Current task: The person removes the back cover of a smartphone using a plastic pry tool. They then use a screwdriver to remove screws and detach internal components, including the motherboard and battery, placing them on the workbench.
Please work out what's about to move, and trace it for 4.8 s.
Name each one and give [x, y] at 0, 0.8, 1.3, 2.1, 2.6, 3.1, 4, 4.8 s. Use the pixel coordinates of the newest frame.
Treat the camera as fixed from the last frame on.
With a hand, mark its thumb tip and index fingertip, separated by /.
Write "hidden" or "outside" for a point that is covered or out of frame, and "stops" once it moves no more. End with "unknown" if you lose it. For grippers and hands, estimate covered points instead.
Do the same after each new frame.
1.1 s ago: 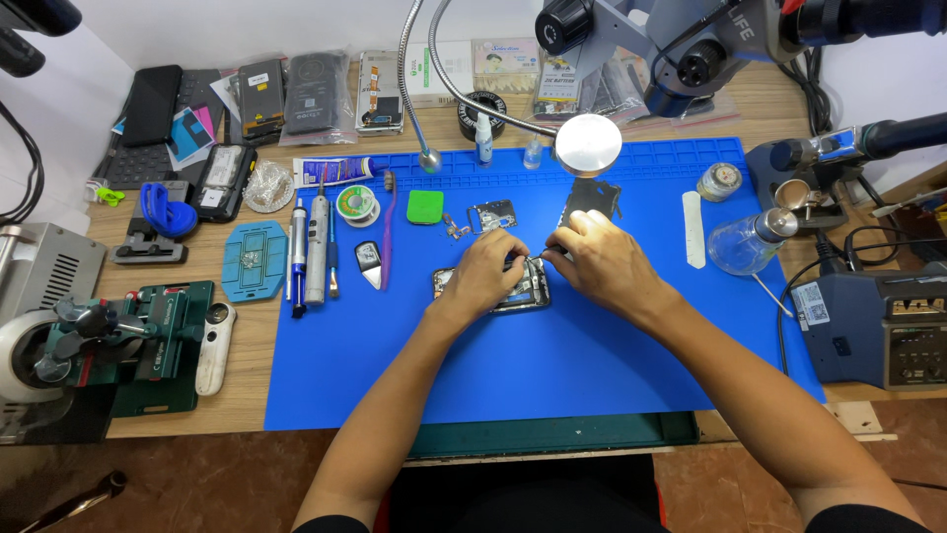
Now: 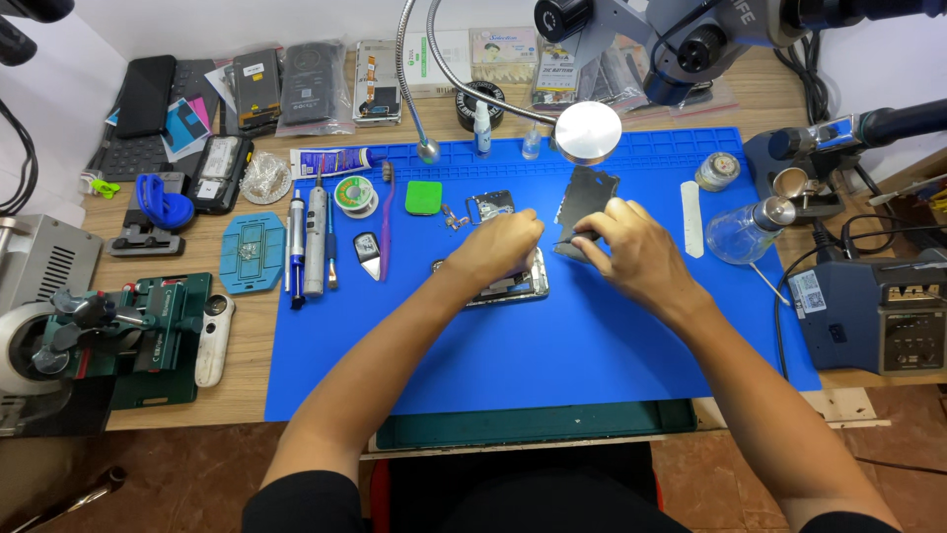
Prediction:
gray-handled precision tool: [573, 249] [607, 253] [599, 254] [602, 254] [601, 249] [595, 249] [567, 246] [557, 244]
right hand: [576, 242]/[583, 233] [606, 262]/[610, 247] [604, 265]/[608, 249] [604, 266]/[606, 248] [604, 258]/[605, 244] [599, 259]/[602, 247] [559, 243]/[570, 238] [556, 243]/[565, 235]

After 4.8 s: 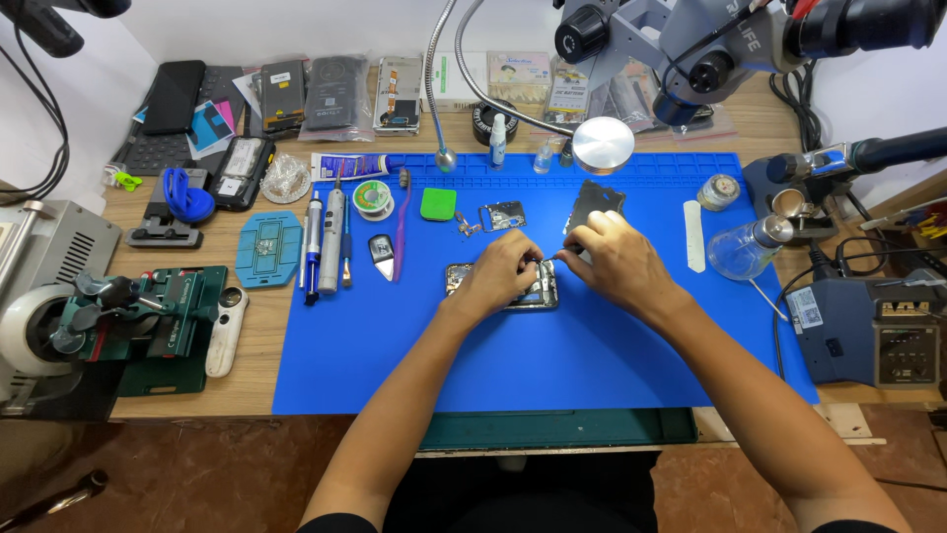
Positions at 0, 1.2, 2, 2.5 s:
gray-handled precision tool: [565, 255] hidden [633, 274] [628, 277]
left hand: [533, 267]/[540, 260] [545, 270]/[532, 264] [540, 243]/[535, 243] [529, 264]/[527, 261]
right hand: [565, 254]/[573, 247] [547, 246]/[545, 228] [637, 285]/[644, 273] [614, 300]/[616, 291]

